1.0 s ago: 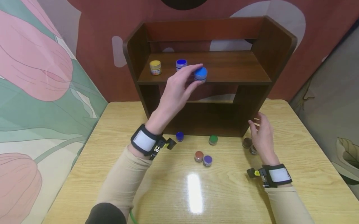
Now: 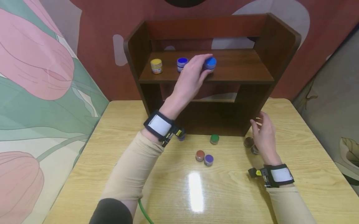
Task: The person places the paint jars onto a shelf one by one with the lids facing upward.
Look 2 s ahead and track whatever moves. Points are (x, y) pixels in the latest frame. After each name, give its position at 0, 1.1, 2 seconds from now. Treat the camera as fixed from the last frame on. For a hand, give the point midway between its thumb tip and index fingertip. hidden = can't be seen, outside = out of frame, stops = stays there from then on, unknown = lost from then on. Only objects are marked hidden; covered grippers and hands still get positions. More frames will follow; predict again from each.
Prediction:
left hand: (214, 62) (210, 62) (210, 76)

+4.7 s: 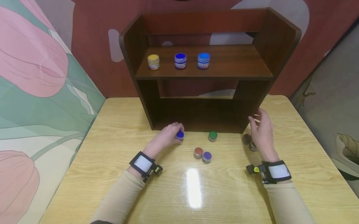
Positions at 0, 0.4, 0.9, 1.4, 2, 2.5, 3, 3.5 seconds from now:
dark blue paint jar: (179, 136) (179, 136) (179, 137) (179, 137) (183, 131) (187, 123) (195, 109) (209, 92)
left hand: (184, 137) (184, 138) (182, 137) (183, 138) (187, 132) (191, 123) (198, 109) (212, 92)

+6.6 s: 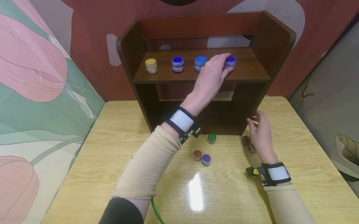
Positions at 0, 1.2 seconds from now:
left hand: (233, 61) (212, 66)

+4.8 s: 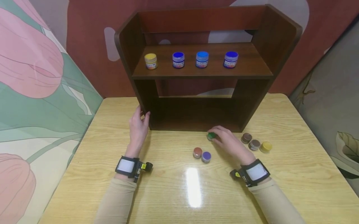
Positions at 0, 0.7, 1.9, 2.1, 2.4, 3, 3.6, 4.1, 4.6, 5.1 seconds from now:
green paint jar: (211, 136) (216, 130) (238, 97) (245, 88) (254, 72) (257, 62) (257, 63) (257, 63) (256, 63) (261, 59)
right hand: (211, 136) (216, 130) (242, 96) (248, 87) (256, 70) (259, 59) (263, 63) (264, 60) (262, 57) (234, 65)

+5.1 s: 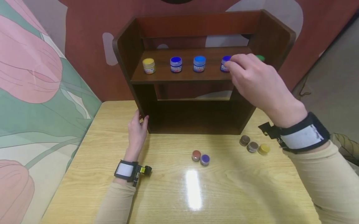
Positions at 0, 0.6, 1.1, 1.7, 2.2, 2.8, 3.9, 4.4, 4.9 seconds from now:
purple paint jar: (205, 160) (205, 160) (205, 160) (205, 160) (206, 158) (217, 136) (226, 117) stops
right hand: (230, 69) (207, 118) (205, 149) (205, 163) (206, 161) (216, 138) (227, 117) (231, 117) (231, 117)

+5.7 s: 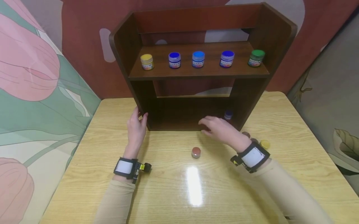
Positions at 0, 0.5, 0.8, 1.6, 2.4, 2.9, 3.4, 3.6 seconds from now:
reddish-brown paint jar: (196, 152) (196, 152) (196, 153) (201, 137) (214, 116) stops
right hand: (202, 128) (195, 154) (195, 157) (200, 140) (213, 116) stops

